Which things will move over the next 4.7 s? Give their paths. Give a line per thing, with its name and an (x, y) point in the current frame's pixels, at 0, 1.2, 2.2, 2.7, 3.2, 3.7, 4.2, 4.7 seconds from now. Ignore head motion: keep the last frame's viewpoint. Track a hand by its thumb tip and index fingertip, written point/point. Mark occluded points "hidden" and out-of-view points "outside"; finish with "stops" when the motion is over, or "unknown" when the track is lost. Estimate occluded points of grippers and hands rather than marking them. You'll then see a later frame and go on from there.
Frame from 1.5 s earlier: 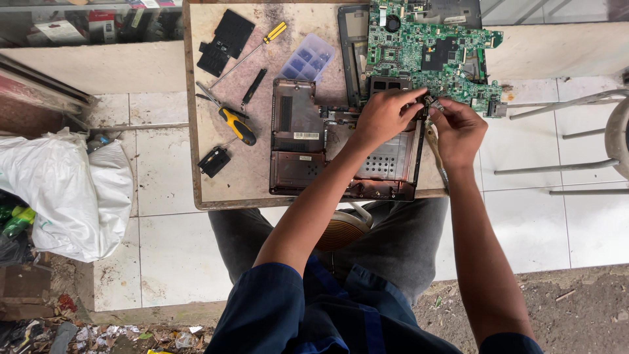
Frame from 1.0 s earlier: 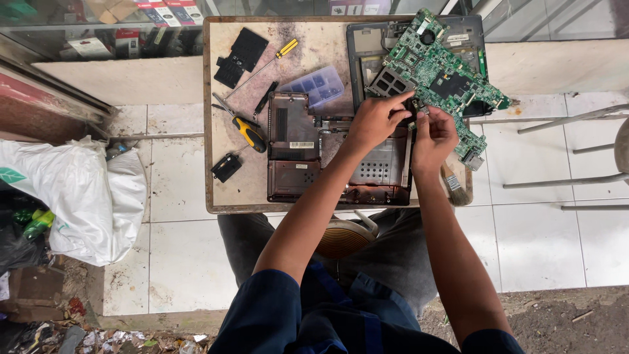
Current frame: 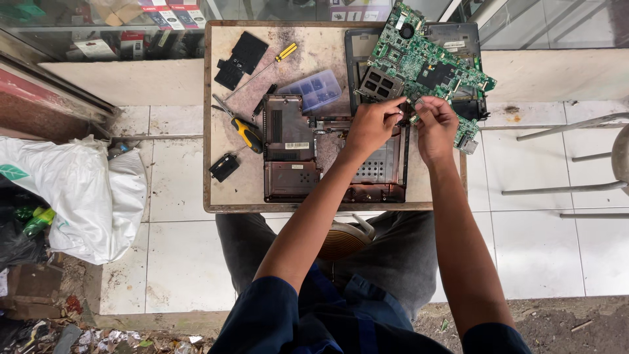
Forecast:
large green laptop motherboard: (428, 71) (427, 70) (417, 74) (415, 73) (411, 76) stops
small connector circuit board: (417, 106) (417, 107) (412, 110) (415, 110) (413, 115) (416, 121) (426, 118) (418, 118)
left hand: (401, 116)/(409, 98) (401, 110)/(406, 105) (398, 117)/(394, 105) (397, 117)/(393, 106) (396, 116)/(390, 96) stops
right hand: (417, 104)/(423, 98) (417, 106)/(422, 99) (410, 115)/(418, 106) (417, 116)/(426, 108) (415, 122)/(416, 119) (414, 125)/(426, 140) (425, 118)/(440, 129) (419, 118)/(440, 124)

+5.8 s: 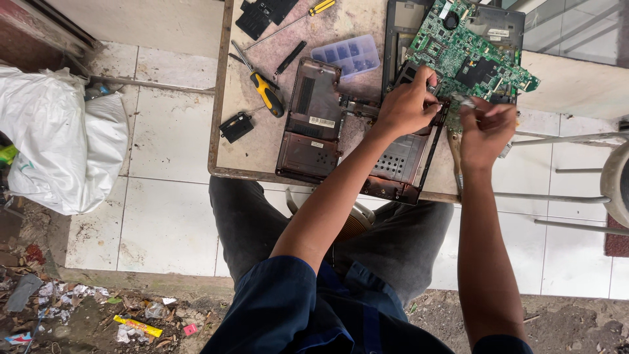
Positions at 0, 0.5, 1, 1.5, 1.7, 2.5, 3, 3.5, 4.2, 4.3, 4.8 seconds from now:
large green laptop motherboard: (467, 63) (464, 67) (463, 63) (453, 54) (449, 55) (456, 56) stops
small connector circuit board: (465, 102) hidden hidden hidden hidden (445, 115) (442, 117) (450, 113) (442, 124) stops
left hand: (439, 107)/(433, 84) (436, 108)/(432, 95) (438, 117)/(437, 110) (434, 119)/(433, 116) (437, 112)/(439, 113) (431, 121)/(421, 118) (434, 120)/(424, 111) (432, 119)/(423, 112) (432, 122)/(422, 113) stops
right hand: (463, 108)/(490, 114) (497, 125)/(504, 137) (505, 117)/(514, 121) (502, 96)/(513, 105) (498, 98)/(511, 104) (454, 117)/(450, 104) (456, 119)/(454, 112) (453, 117)/(457, 102) (444, 126)/(448, 121) stops

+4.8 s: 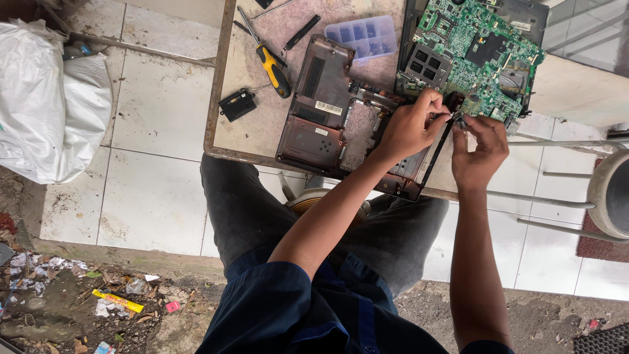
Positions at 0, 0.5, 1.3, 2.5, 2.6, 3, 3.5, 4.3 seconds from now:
left hand: (447, 119)/(440, 107) (448, 116)/(438, 103) (447, 116)/(438, 98) (447, 121)/(437, 106) (447, 121)/(438, 107) (450, 124)/(442, 102) (452, 120)/(450, 101) (446, 122)/(461, 88)
right hand: (457, 124)/(466, 115) (459, 119)/(466, 112) (456, 124)/(466, 117) (457, 134)/(474, 162) (457, 134)/(473, 163) (456, 133)/(473, 162) (457, 133)/(474, 162) (466, 122)/(462, 112)

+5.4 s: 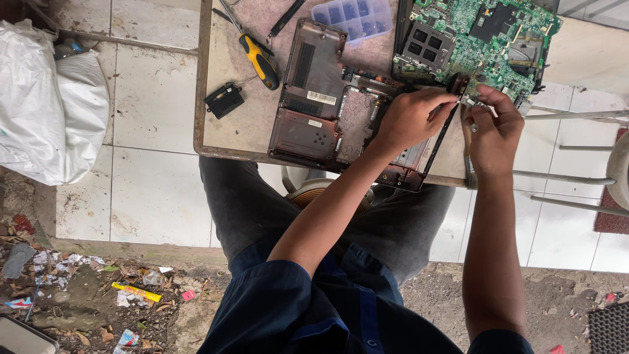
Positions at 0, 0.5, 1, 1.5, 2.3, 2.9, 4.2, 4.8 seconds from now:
small connector circuit board: (470, 99) (471, 96) (463, 106) (461, 112) (459, 110) (461, 109) (458, 106) (460, 98)
right hand: (476, 110)/(477, 90) (468, 101)/(482, 94) (456, 110)/(471, 110) (453, 115)/(469, 120) (459, 115)/(467, 108) (466, 114)/(469, 106) (458, 112)/(462, 93) (458, 107)/(464, 96)

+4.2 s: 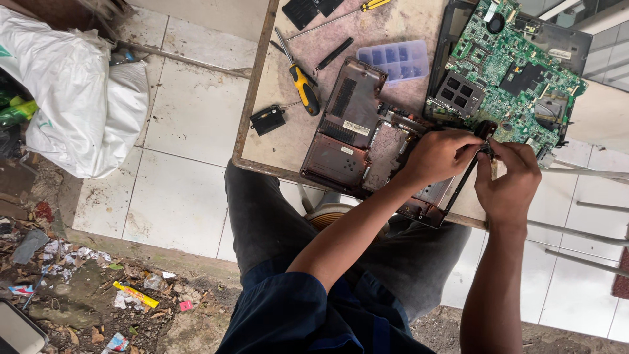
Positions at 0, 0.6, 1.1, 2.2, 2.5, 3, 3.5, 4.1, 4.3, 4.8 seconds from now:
small connector circuit board: (486, 148) (489, 142) (486, 147) (488, 147) (487, 147) (491, 149) (496, 155) (500, 157) (501, 157) (490, 150)
right hand: (486, 155)/(491, 138) (486, 149)/(492, 140) (485, 152)/(491, 139) (484, 153)/(494, 144) (482, 153)/(493, 142) (492, 153)/(497, 145) (491, 159)/(498, 150) (485, 149)/(507, 155) (486, 150)/(508, 155) (499, 152)/(500, 155)

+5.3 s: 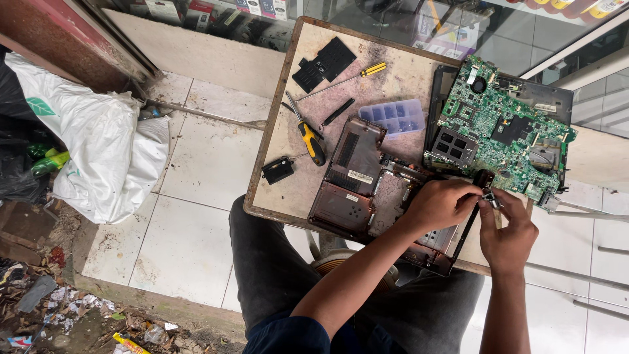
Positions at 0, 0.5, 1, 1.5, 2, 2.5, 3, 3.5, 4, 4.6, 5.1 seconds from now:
small connector circuit board: (490, 199) (485, 195) (496, 194) (498, 195) (517, 201) (503, 198) (500, 200) (512, 201) (489, 201) stops
right hand: (484, 201)/(494, 189) (486, 205)/(496, 191) (495, 200)/(504, 188) (495, 203)/(506, 191) (523, 205)/(520, 195) (510, 205)/(514, 198) (506, 204)/(505, 195) (507, 206)/(516, 197) (486, 207)/(496, 199) stops

